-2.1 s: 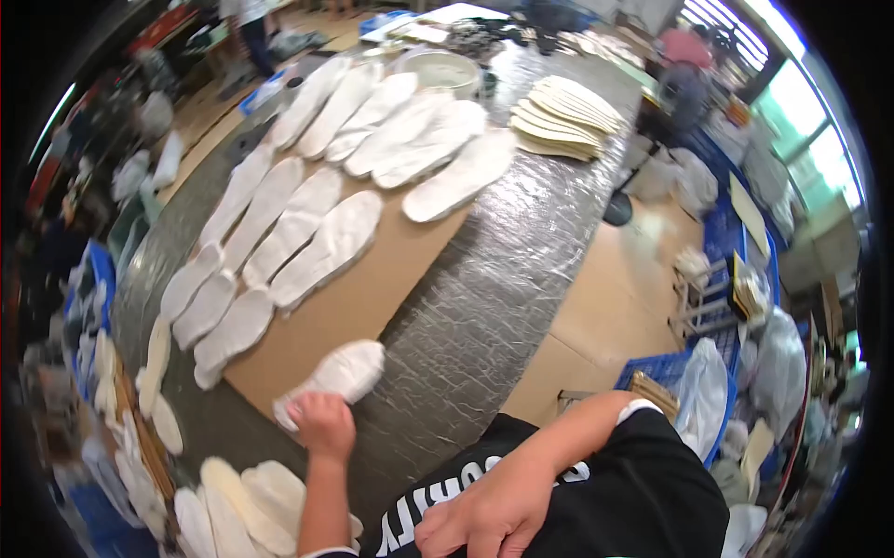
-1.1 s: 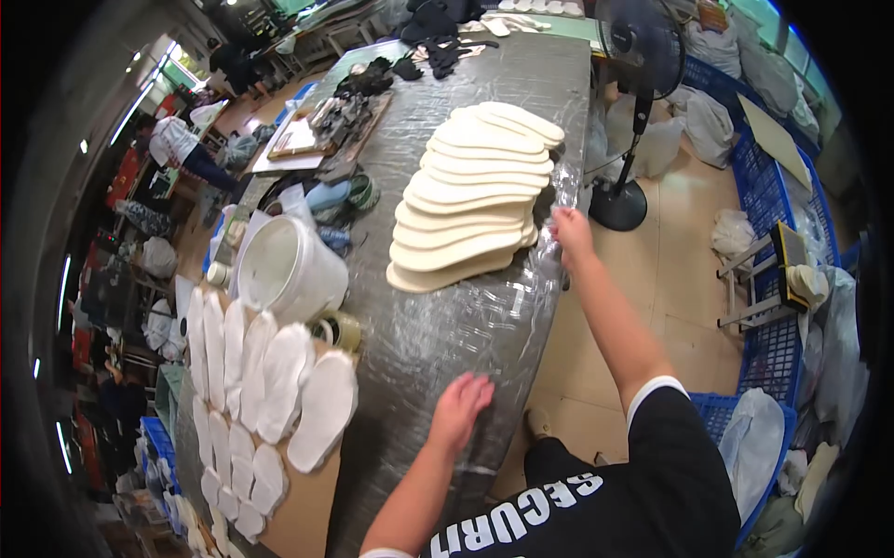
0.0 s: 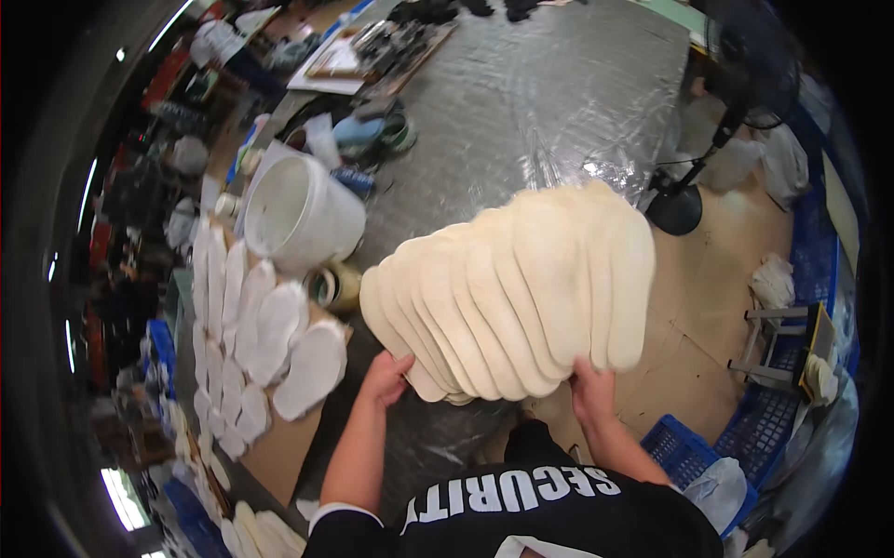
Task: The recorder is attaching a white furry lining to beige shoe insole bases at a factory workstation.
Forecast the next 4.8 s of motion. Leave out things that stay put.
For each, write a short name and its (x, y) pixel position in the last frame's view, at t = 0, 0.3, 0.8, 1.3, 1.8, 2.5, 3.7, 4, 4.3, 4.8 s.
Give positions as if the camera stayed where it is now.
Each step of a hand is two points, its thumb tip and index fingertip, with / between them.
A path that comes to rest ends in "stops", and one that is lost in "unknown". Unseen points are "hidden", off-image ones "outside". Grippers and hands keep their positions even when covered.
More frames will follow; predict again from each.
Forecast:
white furry insole lining: hidden (318, 521) (318, 521) (318, 521) (318, 521) (318, 521) (345, 516) (358, 512) (358, 510) (366, 505)
stack of beige insole bases: (506, 293) (495, 336) (479, 372) (431, 422) (437, 421) (425, 432) stops
beige insole base: hidden hidden hidden (486, 472) (476, 467) (422, 507) (315, 521) (325, 511) (327, 507) (348, 513)
left hand: (413, 356)/(415, 343) (398, 356)/(402, 336) (363, 348)/(369, 340) (432, 485)/(431, 481) (474, 470)/(472, 461) (408, 532)/(407, 516) (323, 543)/(312, 528) (332, 535)/(317, 520) (333, 532)/(318, 517) (344, 536)/(326, 507)
right hand: (573, 360)/(583, 336) (622, 409)/(591, 388) (573, 438)/(575, 405) (462, 483)/(460, 463) (567, 465)/(538, 442) (548, 468)/(543, 460) (369, 528)/(362, 525) (365, 531)/(361, 529) (362, 543)/(356, 541) (388, 501)/(384, 491)

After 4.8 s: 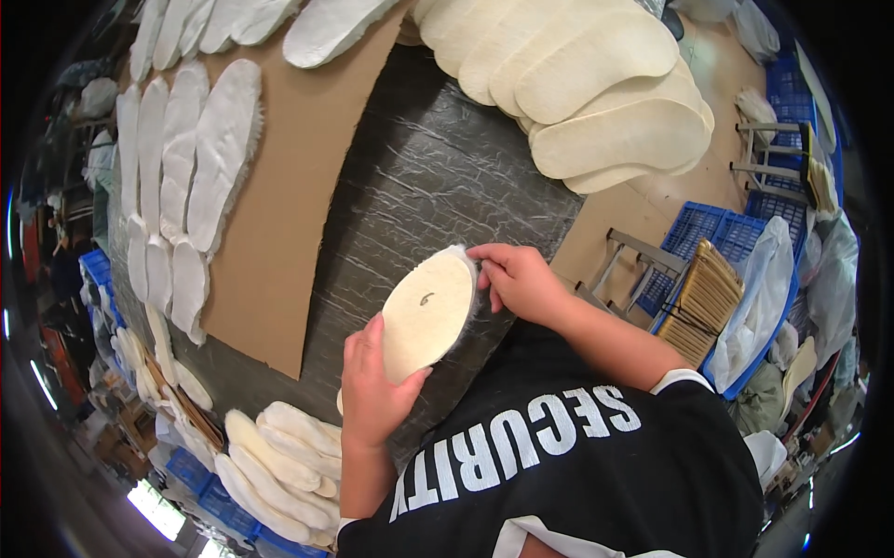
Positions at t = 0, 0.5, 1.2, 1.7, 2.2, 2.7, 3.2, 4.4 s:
white furry insole lining: (465, 268) (469, 281) (465, 284) (466, 290) (435, 301) (404, 312) (406, 310) (382, 337)
beige insole base: (422, 318) (420, 318) (418, 319) (420, 318) (428, 332) (433, 330) (437, 330) (417, 330)
left hand: (421, 375)/(380, 316) (418, 374)/(382, 316) (422, 374)/(382, 316) (430, 369)/(388, 314) (450, 367)/(401, 314) (409, 339)/(402, 341) (414, 323)/(407, 325) (370, 335)/(367, 334)
right hand: (485, 266)/(467, 258) (482, 271)/(458, 266) (478, 271)/(454, 267) (473, 270)/(455, 264) (482, 338)/(415, 284) (486, 336)/(430, 285) (485, 350)/(419, 296) (414, 335)/(422, 327)

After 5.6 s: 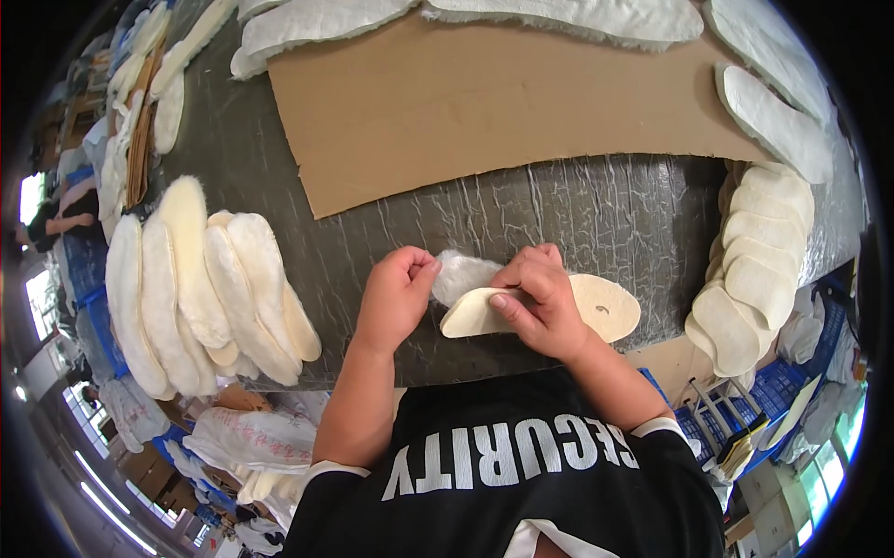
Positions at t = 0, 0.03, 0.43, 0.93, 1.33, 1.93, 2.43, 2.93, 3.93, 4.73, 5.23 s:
white furry insole lining: (464, 275) (464, 275) (460, 271) (461, 269) (466, 266) (470, 263) (477, 287) (474, 287) (489, 292) (484, 302) (508, 279)
beige insole base: (538, 310) (538, 310) (538, 309) (541, 307) (543, 306) (546, 306) (537, 313) (533, 327) (530, 332) (499, 331) (539, 318)
left hand: (434, 263)/(432, 268) (435, 265)/(433, 271) (439, 271)/(445, 271) (448, 274)/(455, 276) (452, 272)/(457, 280) (454, 277)/(452, 283) (444, 305)/(429, 302) (473, 308)/(477, 299) (456, 301)/(456, 302) (462, 333)/(480, 329) (527, 353)/(520, 295)

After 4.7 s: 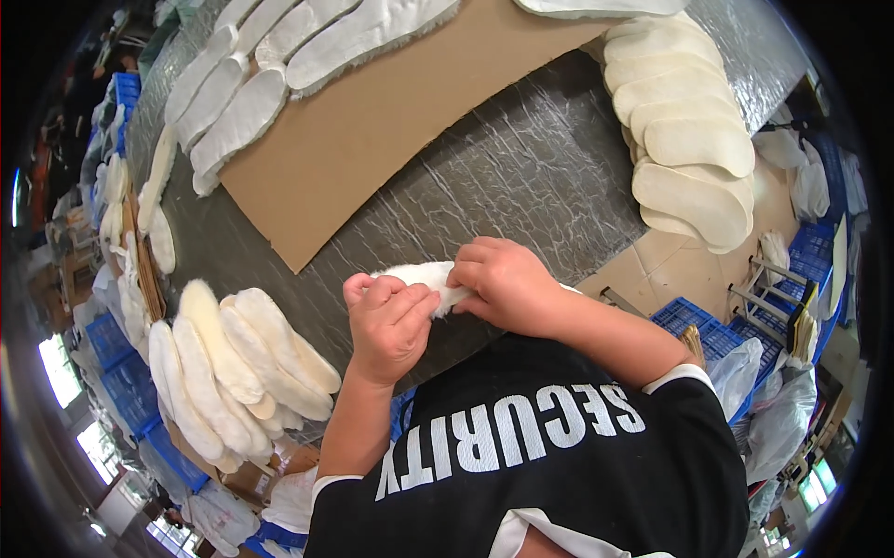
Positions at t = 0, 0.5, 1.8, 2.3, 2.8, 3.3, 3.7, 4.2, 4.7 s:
white furry insole lining: (430, 279) (439, 263) (457, 331) (473, 331) (498, 252) (495, 243) (499, 270) (152, 423) (177, 384)
beige insole base: (454, 297) (480, 271) (456, 268) (473, 239) hidden hidden hidden hidden hidden
left hand: (425, 311)/(432, 300) (473, 301)/(453, 259) (453, 248)/(435, 262) (453, 250)/(459, 262) (427, 281)/(421, 263) (513, 278)/(493, 213) (490, 270)/(475, 251) (163, 418)/(159, 402) (178, 328)/(179, 323)
right hand: (462, 307)/(456, 287) (485, 235)/(467, 239) (460, 207)/(425, 199) (459, 229)/(418, 213) (568, 232)/(602, 201) (495, 228)/(498, 184) (611, 337)/(491, 201) unknown

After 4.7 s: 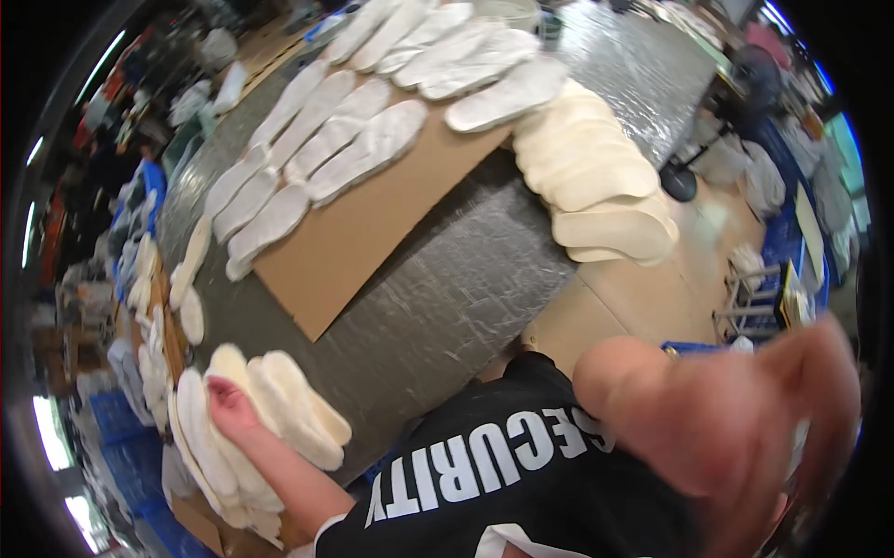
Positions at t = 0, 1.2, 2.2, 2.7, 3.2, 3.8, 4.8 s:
beige insole base: hidden (497, 256) (343, 397) (315, 369) (415, 327) (436, 320) (433, 324)
white furry insole lining: (506, 93) (506, 93) (450, 302) (434, 323) (463, 286) stops
left hand: (202, 389)/(203, 384) (437, 298)/(420, 279) (296, 442)/(298, 430) (294, 458)/(290, 443) (444, 389)/(397, 365) (426, 368)/(406, 330) (423, 368)/(406, 326)
right hand: (797, 456)/(825, 358) (609, 212)/(623, 181) (439, 363)/(441, 359) (420, 393)/(400, 379) (421, 313)/(400, 317) (479, 305)/(466, 290) (476, 306)/(459, 295)

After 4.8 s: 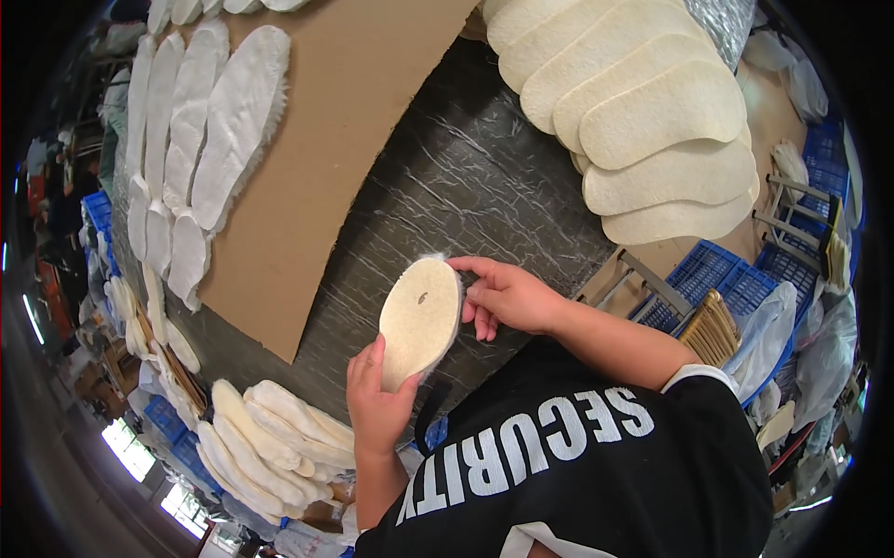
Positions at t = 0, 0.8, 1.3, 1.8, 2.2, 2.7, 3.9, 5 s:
beige insole base: (418, 321) (420, 316) (421, 327) (426, 342) (421, 344) (430, 325) (404, 340) (407, 336)
white furry insole lining: (451, 272) (446, 265) (434, 257) (386, 352) (392, 348) (385, 355) (385, 361) (377, 362)
left hand: (414, 380)/(382, 337) (426, 376)/(381, 331) (439, 375)/(391, 331) (396, 379)/(385, 375) (392, 369)/(387, 371) (391, 365)/(389, 363) (392, 379)/(393, 377) (388, 380)/(391, 381)
right hand: (470, 295)/(447, 270) (471, 295)/(447, 267) (464, 364)/(401, 323) (482, 354)/(405, 317) (458, 359)/(410, 315) (440, 386)/(378, 370) (391, 357)/(388, 351) (392, 355)/(387, 347)

